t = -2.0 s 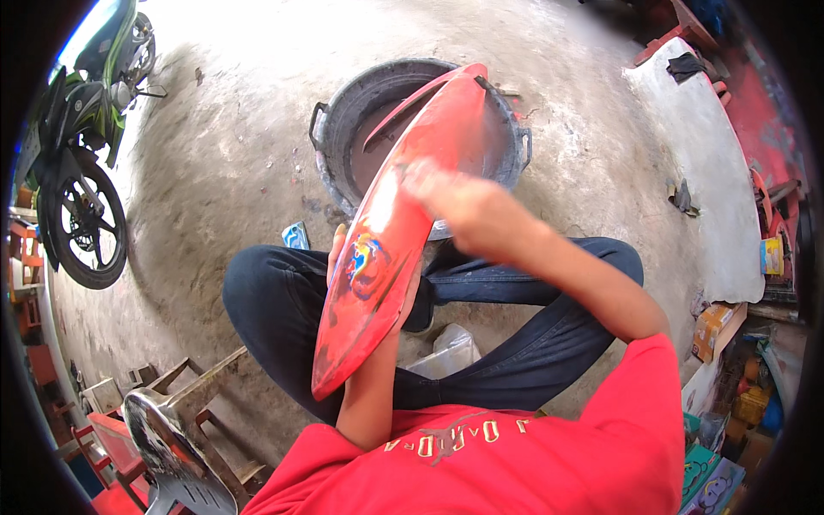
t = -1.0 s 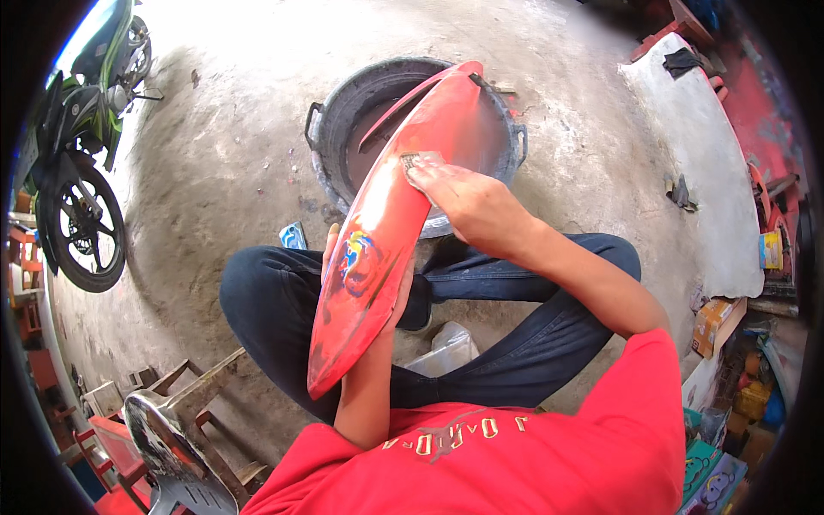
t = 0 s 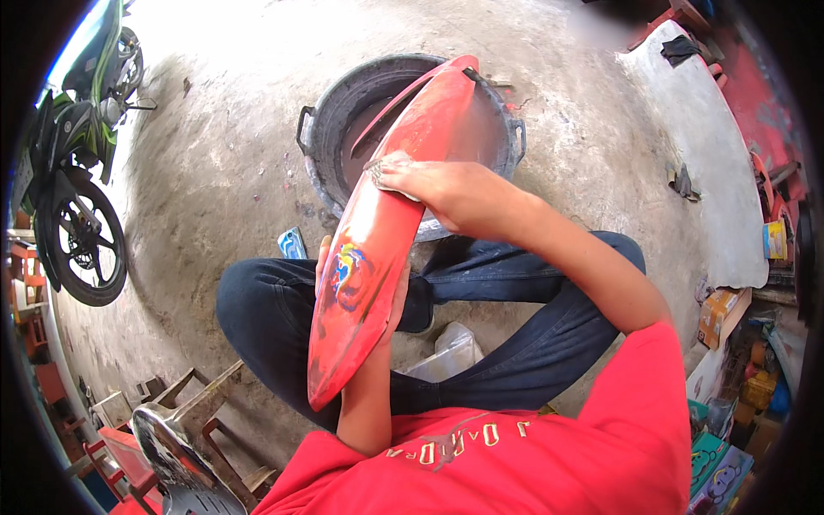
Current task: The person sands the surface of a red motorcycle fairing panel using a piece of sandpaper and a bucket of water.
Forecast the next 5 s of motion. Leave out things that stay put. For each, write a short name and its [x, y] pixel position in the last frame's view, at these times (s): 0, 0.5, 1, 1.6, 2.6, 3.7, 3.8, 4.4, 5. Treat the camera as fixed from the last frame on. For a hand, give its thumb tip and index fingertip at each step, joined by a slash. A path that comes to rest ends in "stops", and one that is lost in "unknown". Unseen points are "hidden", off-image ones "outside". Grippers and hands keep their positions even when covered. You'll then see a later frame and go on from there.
piece of gray sandpaper: [384, 174] [368, 232] [397, 190] [364, 269] [383, 230] [357, 287] [367, 258] [390, 209] [361, 268]
right hand: [421, 179]/[390, 161] [410, 274]/[380, 245] [413, 253]/[387, 223] [411, 286]/[377, 266] [406, 288]/[376, 264] [408, 279]/[382, 250] [413, 262]/[391, 232] [407, 283]/[375, 261] [408, 278]/[376, 255]

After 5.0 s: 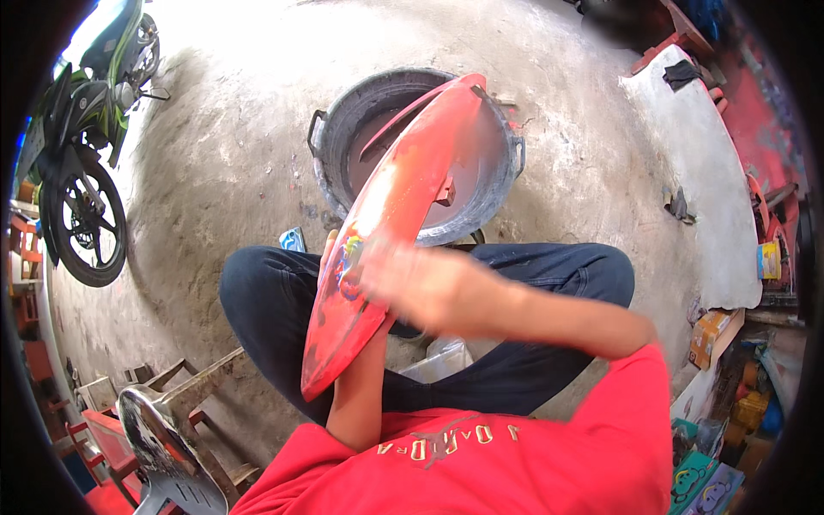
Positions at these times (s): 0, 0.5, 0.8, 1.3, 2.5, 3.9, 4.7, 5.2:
piece of gray sandpaper: [368, 260] [375, 245] [365, 267] [373, 250] [405, 199] [395, 222] [393, 216] [410, 196]
right hand: [412, 273]/[384, 248] [417, 271]/[397, 244] [407, 284]/[385, 256] [414, 270]/[385, 244] [412, 275]/[388, 243] [418, 286]/[394, 256] [422, 262]/[401, 231] [428, 245]/[411, 212]

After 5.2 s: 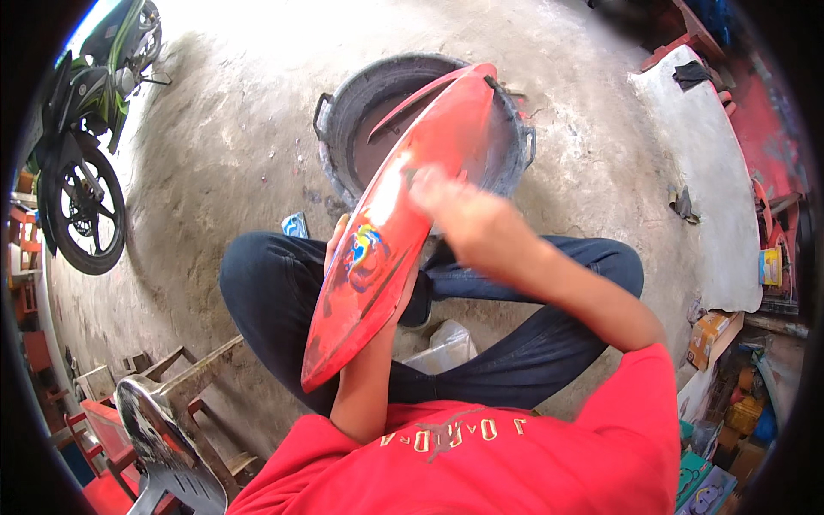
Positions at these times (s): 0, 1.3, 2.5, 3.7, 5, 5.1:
piece of gray sandpaper: [417, 183] [427, 160] [397, 160] [400, 146] [376, 221] [383, 195]
right hand: [435, 234]/[419, 200] [436, 207]/[418, 178] [429, 168]/[408, 142] [419, 166]/[401, 140] [413, 256]/[384, 220] [421, 247]/[394, 209]

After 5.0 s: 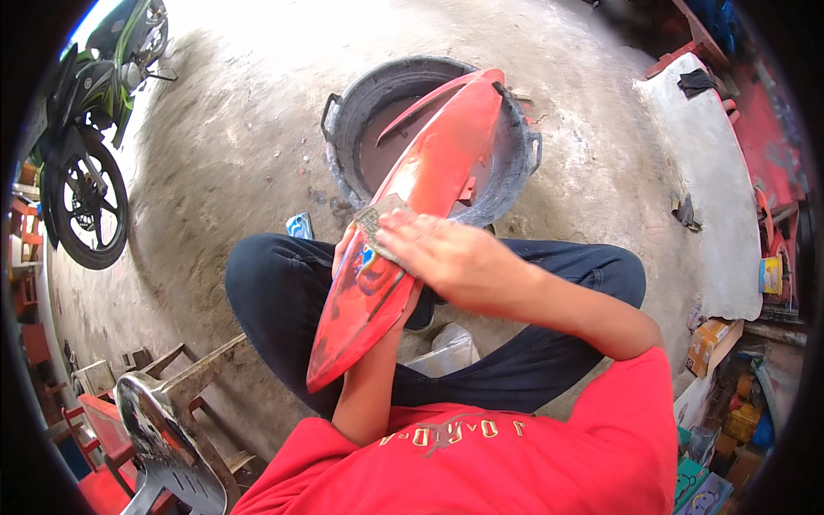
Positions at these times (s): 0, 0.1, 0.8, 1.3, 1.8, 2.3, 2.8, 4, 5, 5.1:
piece of gray sandpaper: [382, 223] [390, 197] [387, 241] [382, 237] [380, 233] [386, 230] [396, 230] [410, 204] [394, 235] [413, 199]
right hand: [419, 259]/[390, 222] [427, 249]/[400, 211] [420, 286]/[389, 246] [413, 266]/[385, 233] [421, 263]/[395, 233] [424, 258]/[402, 228] [421, 266]/[398, 236] [423, 268]/[397, 242] [423, 284]/[394, 258] [427, 267]/[401, 237]

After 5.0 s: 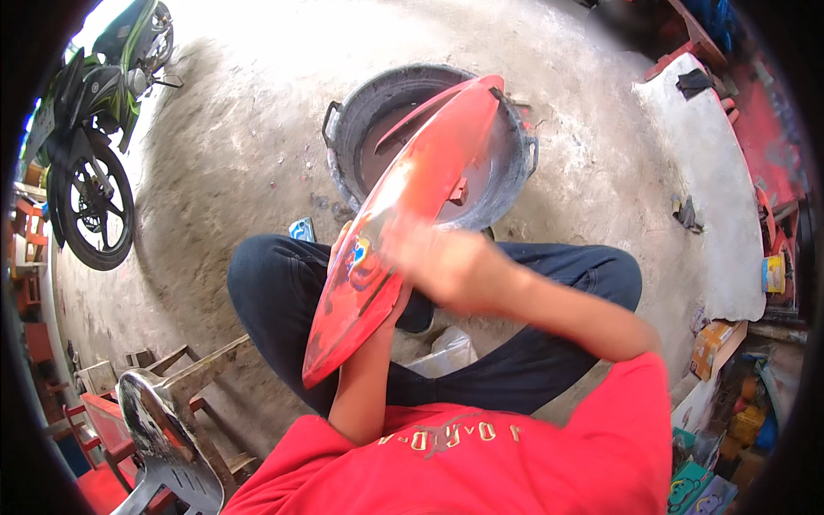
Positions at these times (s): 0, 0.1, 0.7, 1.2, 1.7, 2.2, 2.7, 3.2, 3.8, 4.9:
piece of gray sandpaper: [388, 237] [405, 203] [371, 269] [370, 264] [375, 247] [396, 217] [408, 191] [404, 197] [369, 256] [375, 251]
left hand: [344, 234]/[370, 215] [341, 239]/[367, 216] [340, 237]/[365, 220] [354, 240]/[372, 221] [349, 234]/[371, 214] [343, 236]/[370, 219] [333, 237]/[366, 216] [344, 232]/[372, 213] [341, 234]/[365, 218] [365, 242]/[377, 217]
right hand: [416, 284]/[387, 259] [420, 268]/[394, 239] [411, 288]/[383, 260] [410, 291]/[385, 267] [412, 282]/[390, 252] [415, 281]/[392, 257] [425, 250]/[407, 224] [422, 262]/[396, 236] [411, 285]/[382, 262] [417, 265]/[391, 234]

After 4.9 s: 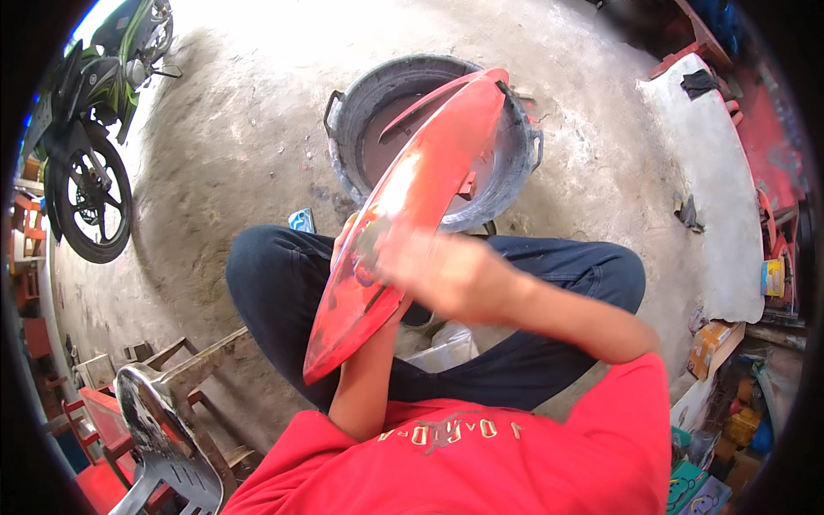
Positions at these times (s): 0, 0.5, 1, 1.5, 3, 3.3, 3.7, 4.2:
piece of gray sandpaper: [380, 243] [378, 241] [361, 279] [370, 265] [404, 210] [408, 205] [394, 232] [410, 197]
left hand: [369, 233]/[381, 209] [345, 230]/[371, 213] [338, 217]/[378, 201] [338, 229]/[364, 213] [387, 245]/[392, 213] [351, 227]/[379, 206] [340, 234]/[367, 210] [344, 232]/[369, 212]
right hand: [422, 258]/[397, 226] [412, 288]/[386, 255] [407, 293]/[376, 270] [406, 309]/[377, 285] [426, 250]/[408, 208] [428, 253]/[406, 210] [421, 274]/[393, 239] [437, 243]/[412, 205]

